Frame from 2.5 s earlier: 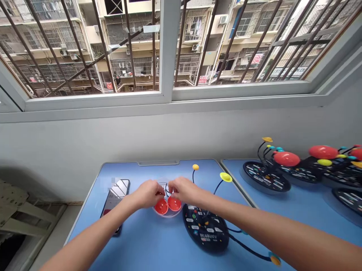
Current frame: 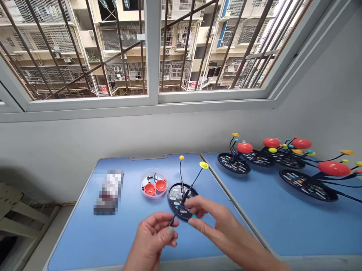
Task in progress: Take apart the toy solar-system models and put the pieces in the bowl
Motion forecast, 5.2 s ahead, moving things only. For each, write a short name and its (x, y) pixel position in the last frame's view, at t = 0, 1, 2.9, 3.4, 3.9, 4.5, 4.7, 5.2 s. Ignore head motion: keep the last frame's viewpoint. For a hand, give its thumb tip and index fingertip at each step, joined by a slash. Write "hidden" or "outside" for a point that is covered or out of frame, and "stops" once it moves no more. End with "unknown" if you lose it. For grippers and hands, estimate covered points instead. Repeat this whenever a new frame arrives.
black rod with small teal planet: (184, 213) (189, 240) (157, 176) (154, 177) hidden hidden hidden hidden
black rod with small orange planet: (213, 212) (213, 212) (213, 212) (213, 212) (213, 212) (204, 209) (201, 208) (192, 205)
short black connector tube: hidden hidden hidden hidden hidden (186, 194) (186, 194) (191, 209)
right hand: (188, 219)/(184, 213) (197, 240)/(214, 262) (161, 177)/(156, 177) (178, 170)/(175, 171) (198, 197)/(196, 194) (192, 196)/(188, 195) (193, 194)/(190, 193) (199, 214)/(198, 217)

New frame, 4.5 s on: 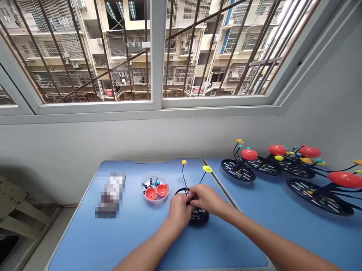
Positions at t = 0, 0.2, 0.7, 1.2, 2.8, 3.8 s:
black rod with small orange planet: (207, 217) (204, 216) (194, 212) outside hidden (165, 231)
short black connector tube: (188, 200) (189, 201) (193, 216) outside hidden (137, 224)
left hand: (190, 206)/(195, 207) (190, 206)/(195, 208) (195, 211)/(203, 224) outside unknown
right hand: (195, 203)/(191, 202) (196, 200)/(193, 200) (202, 221)/(201, 225) outside unknown

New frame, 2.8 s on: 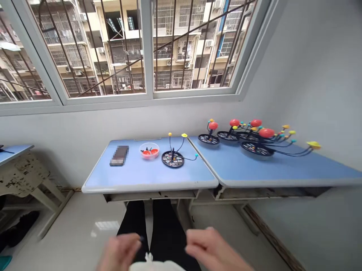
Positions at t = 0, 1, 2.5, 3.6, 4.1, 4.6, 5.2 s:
black rod with small orange planet: hidden (152, 156) (152, 144) hidden hidden hidden hidden
black rod with teal planet: (187, 156) (187, 156) (187, 156) (198, 155) (203, 150) (177, 141) (162, 160)
short black connector tube: hidden hidden hidden (175, 155) (175, 151) (169, 155) (158, 162)
right hand: (186, 249)/(201, 259) (154, 154)/(157, 155) (155, 144)/(153, 145) (178, 155)/(175, 155) (177, 145)/(176, 146) (160, 152)/(155, 157) (163, 157)/(162, 160)

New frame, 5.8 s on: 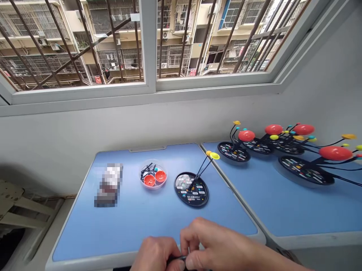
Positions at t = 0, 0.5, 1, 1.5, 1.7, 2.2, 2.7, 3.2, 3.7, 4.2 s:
black rod with teal planet: (182, 258) (202, 249) (177, 222) (176, 232) (168, 205) (157, 169) stops
black rod with yellow ringed planet: (206, 167) (206, 167) (206, 167) (206, 167) (206, 167) (206, 167) (206, 167) (209, 162) (233, 177) (228, 194)
short black connector tube: (173, 260) (164, 224) (156, 219) (165, 223) hidden hidden hidden hidden hidden hidden
left hand: (177, 266)/outside (172, 228)/(162, 231) (169, 224)/(161, 225) (175, 225)/(165, 231) (149, 188)/(146, 196) (151, 168)/(154, 171) (155, 169)/(160, 172) (188, 191)/(193, 188) (191, 188)/(195, 189) (195, 194)/(196, 207)
right hand: (195, 263)/(189, 268) (192, 245)/(184, 226) (182, 222)/(187, 225) (171, 242)/(178, 233) (179, 224)/(186, 228) (162, 169)/(160, 171) (171, 180)/(169, 187) (201, 183)/(191, 183) (200, 179)/(198, 183) (189, 214)/(187, 232)

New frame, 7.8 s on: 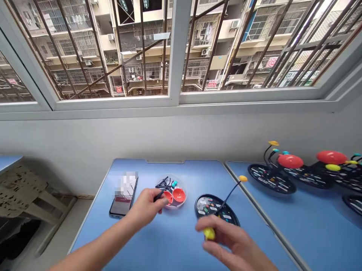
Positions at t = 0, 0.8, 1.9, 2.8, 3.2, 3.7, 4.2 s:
black rod with yellow ringed planet: (209, 233) (178, 184) (174, 186) stops
black rod with large orange planet: (231, 192) (231, 192) (249, 200) (236, 238) (206, 232) (229, 249) (279, 217)
short black connector tube: (218, 212) (218, 212) (220, 211) (208, 258) outside outside outside
left hand: (166, 198)/(162, 206) (169, 185)/(174, 183) (220, 241)/(219, 234) outside outside outside outside
right hand: (204, 242)/(199, 237) (180, 186)/(179, 185) (221, 215)/(216, 215) outside outside outside (265, 237)/(265, 252)

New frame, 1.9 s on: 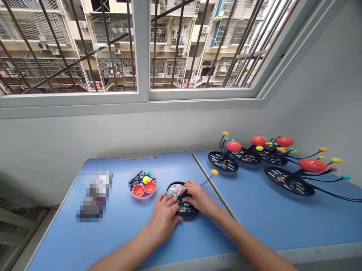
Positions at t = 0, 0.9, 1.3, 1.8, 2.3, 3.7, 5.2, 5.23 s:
black rod with large orange planet: (205, 181) (188, 215) (166, 215) (182, 224) (212, 191) (160, 187) (150, 177) (150, 177)
short black connector tube: (183, 195) (167, 236) outside outside outside (128, 182) hidden hidden
left hand: (183, 219)/(182, 214) (174, 259)/(173, 262) (159, 249)/(159, 263) (167, 266)/outside outside (132, 181)/(134, 187) (185, 226)/(179, 199) (187, 230)/(179, 200)
right hand: (185, 198)/(180, 198) outside (175, 258)/(175, 255) (173, 244)/(169, 252) (199, 207)/(201, 219) (159, 188)/(158, 188) (186, 194)/(184, 198) (187, 195)/(185, 199)

